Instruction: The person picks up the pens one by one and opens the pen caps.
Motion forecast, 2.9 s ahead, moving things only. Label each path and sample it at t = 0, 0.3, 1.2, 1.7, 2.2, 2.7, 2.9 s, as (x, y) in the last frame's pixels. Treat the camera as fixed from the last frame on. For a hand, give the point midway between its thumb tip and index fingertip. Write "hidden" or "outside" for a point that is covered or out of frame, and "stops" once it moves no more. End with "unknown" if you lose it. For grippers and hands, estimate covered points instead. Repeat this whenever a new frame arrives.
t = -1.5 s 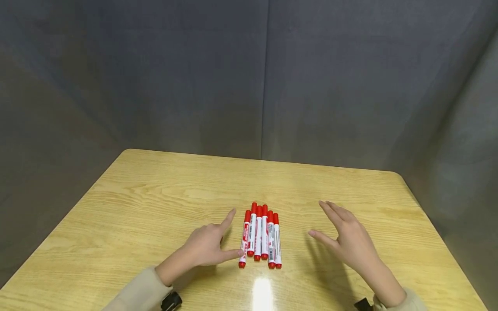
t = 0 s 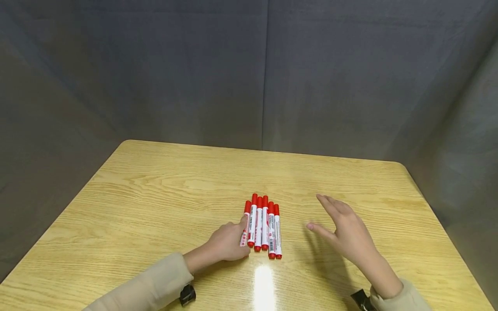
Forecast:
white marker with red end: (245, 230) (244, 229) (241, 217) (246, 214) (251, 211) stops
red marker cap: (247, 206) (248, 207) (247, 194) (252, 189) (259, 182) (264, 180) (264, 182)
left hand: (247, 226) (247, 225) (243, 215) (247, 213) (252, 210) (256, 209) (256, 210)
right hand: (310, 206) (309, 207) (293, 196) (282, 186) (272, 177) (265, 176) (265, 177)

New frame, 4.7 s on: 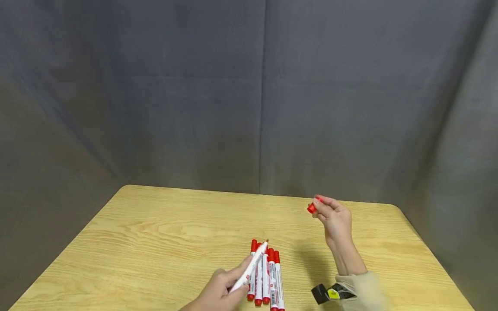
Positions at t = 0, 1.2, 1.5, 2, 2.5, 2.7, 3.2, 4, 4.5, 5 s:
white marker with red end: hidden (207, 238) (194, 233) (178, 229) (168, 232) (167, 232) (167, 239) (168, 244) stops
red marker cap: hidden (313, 214) (315, 215) (318, 217) (320, 217) (322, 218) (324, 218) (329, 218) (330, 220) (330, 226)

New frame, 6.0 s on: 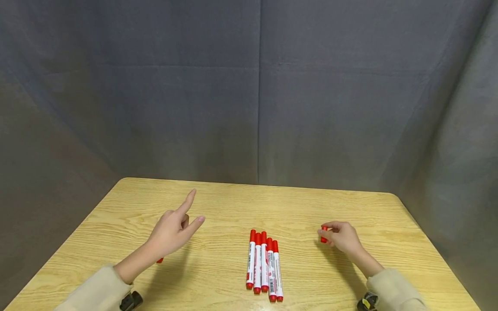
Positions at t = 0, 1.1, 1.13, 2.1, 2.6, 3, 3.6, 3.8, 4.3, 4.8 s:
left hand: (204, 201) (214, 196) (215, 196) (231, 208) (237, 221) (242, 230) (247, 241) (248, 244) (252, 250) (250, 252)
right hand: (317, 224) (315, 235) (315, 235) (317, 214) (312, 209) (308, 206) (301, 200) (300, 198) (294, 195) (292, 195)

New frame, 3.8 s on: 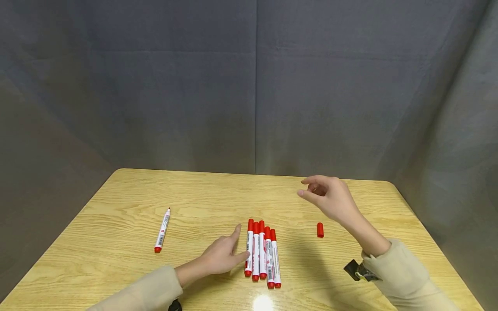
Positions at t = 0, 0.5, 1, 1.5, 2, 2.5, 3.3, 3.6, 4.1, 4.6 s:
white marker with red end: (249, 248) (250, 248) (247, 246) (247, 244) (249, 236) (249, 229) (252, 227) stops
red marker cap: (251, 225) (250, 225) (250, 225) (250, 224) (254, 216) (254, 206) (258, 201) (262, 203) (264, 205) (265, 202)
left hand: (246, 234) (250, 239) (249, 241) (248, 238) (250, 234) (251, 226) (254, 224) stops
right hand: (298, 188) (292, 185) (290, 186) (284, 188) (278, 192) (277, 196) (267, 195) stops

